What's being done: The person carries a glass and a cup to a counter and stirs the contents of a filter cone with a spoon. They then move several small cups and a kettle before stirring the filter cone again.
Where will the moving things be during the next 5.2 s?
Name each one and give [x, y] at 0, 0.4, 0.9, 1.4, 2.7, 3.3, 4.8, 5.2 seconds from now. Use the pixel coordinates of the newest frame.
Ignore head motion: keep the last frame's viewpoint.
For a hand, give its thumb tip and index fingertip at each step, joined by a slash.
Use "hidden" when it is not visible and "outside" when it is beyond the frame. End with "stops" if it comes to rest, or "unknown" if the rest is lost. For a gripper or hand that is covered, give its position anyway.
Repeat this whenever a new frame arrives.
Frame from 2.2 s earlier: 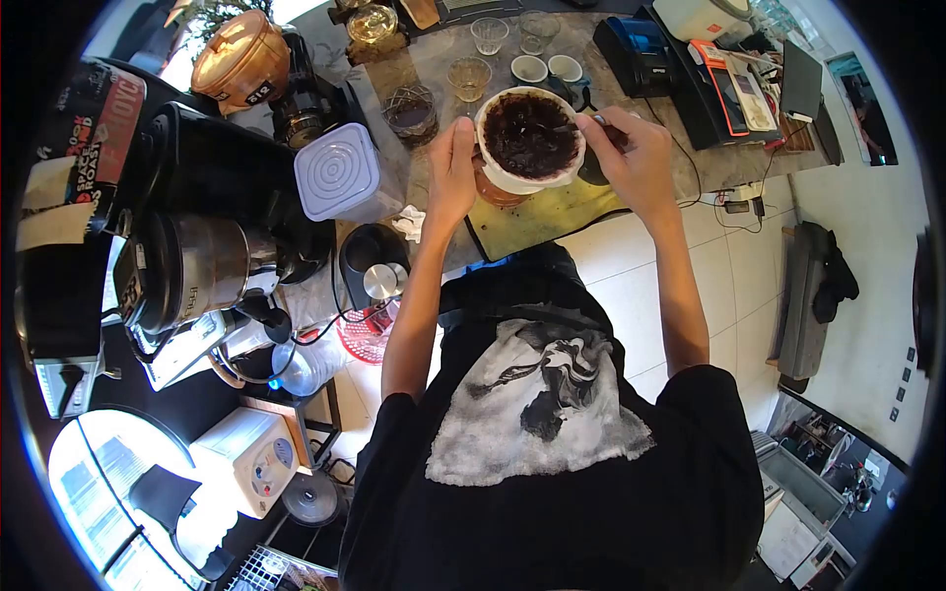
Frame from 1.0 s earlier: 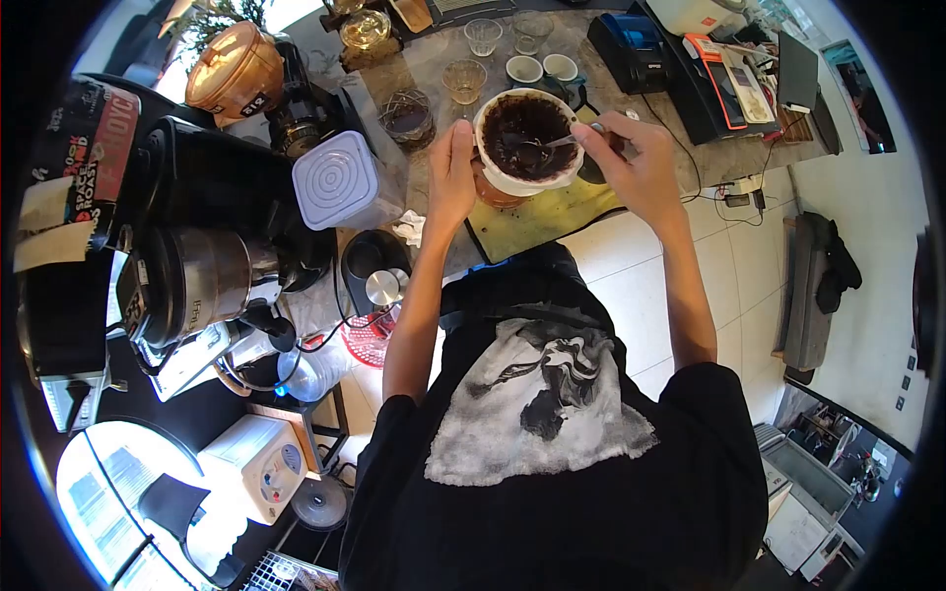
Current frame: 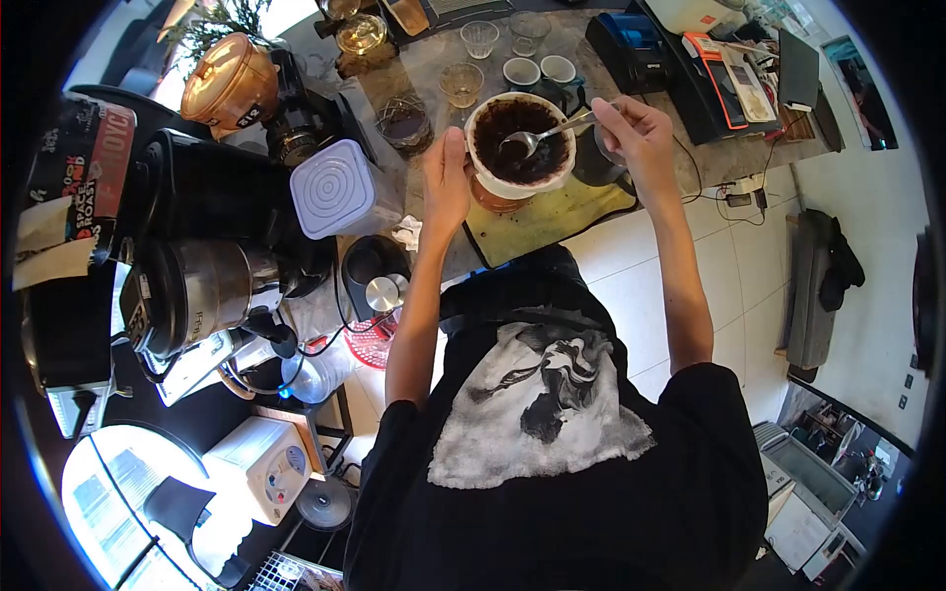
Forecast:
right hand: [596, 105]/[604, 136] [565, 142]/[577, 143] [578, 117]/[589, 123] [587, 120]/[596, 146] [594, 110]/[596, 138] [567, 113]/[577, 118] [583, 101]/[596, 113] [578, 110]/[588, 140]

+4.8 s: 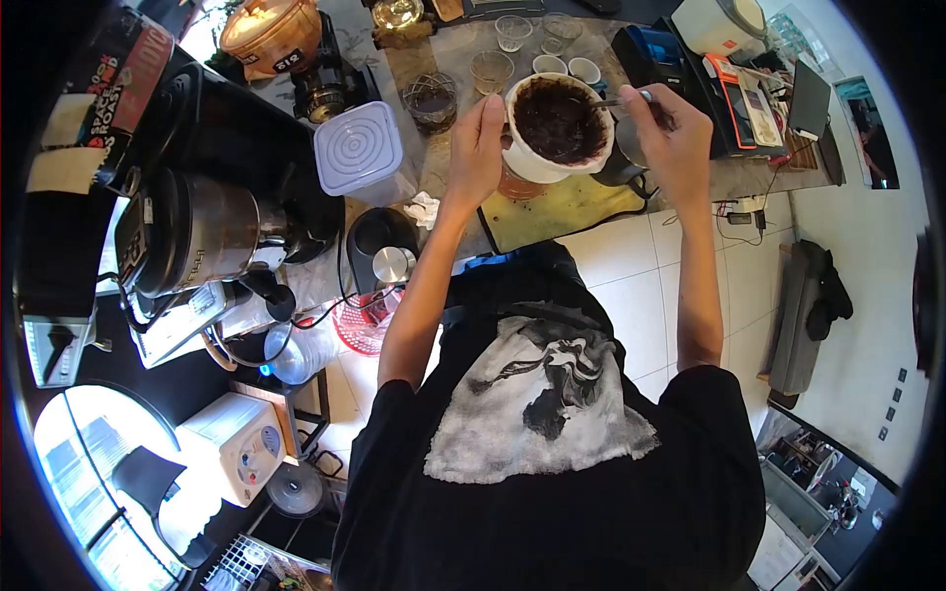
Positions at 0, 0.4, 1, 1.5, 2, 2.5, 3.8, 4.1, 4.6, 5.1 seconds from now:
metal spoon: [603, 103] [579, 124] [584, 124] [592, 121] [575, 129] [576, 118] [553, 128] [561, 120] [575, 128] [569, 121]
white filter cone with coffee grounds: [559, 127] [548, 134] stops
left hand: [493, 97]/[513, 120] [487, 109]/[506, 127] [484, 115]/[504, 134] [489, 116]/[502, 137] [491, 118]/[497, 140] stops
right hand: [625, 93]/[633, 107] [614, 103]/[619, 133] [596, 116]/[602, 126] [621, 113]/[625, 130] [595, 113]/[602, 133] [579, 116]/[591, 125] [558, 122]/[571, 124] [564, 109]/[580, 118] [593, 111]/[604, 132] [578, 118]/[589, 123]

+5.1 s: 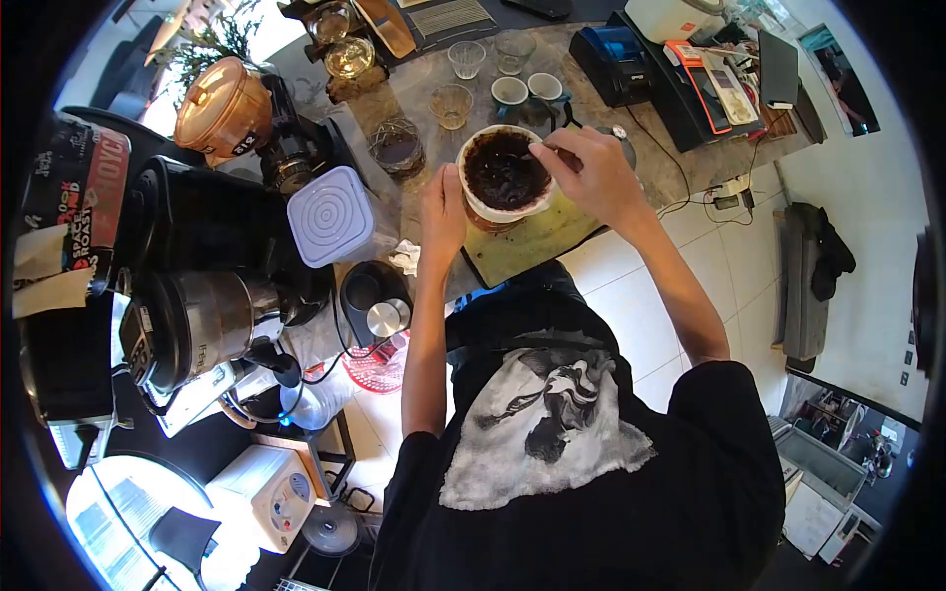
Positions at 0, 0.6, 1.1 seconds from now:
right hand: [536, 153]/[549, 154] [533, 161]/[548, 162] [516, 155]/[528, 150]

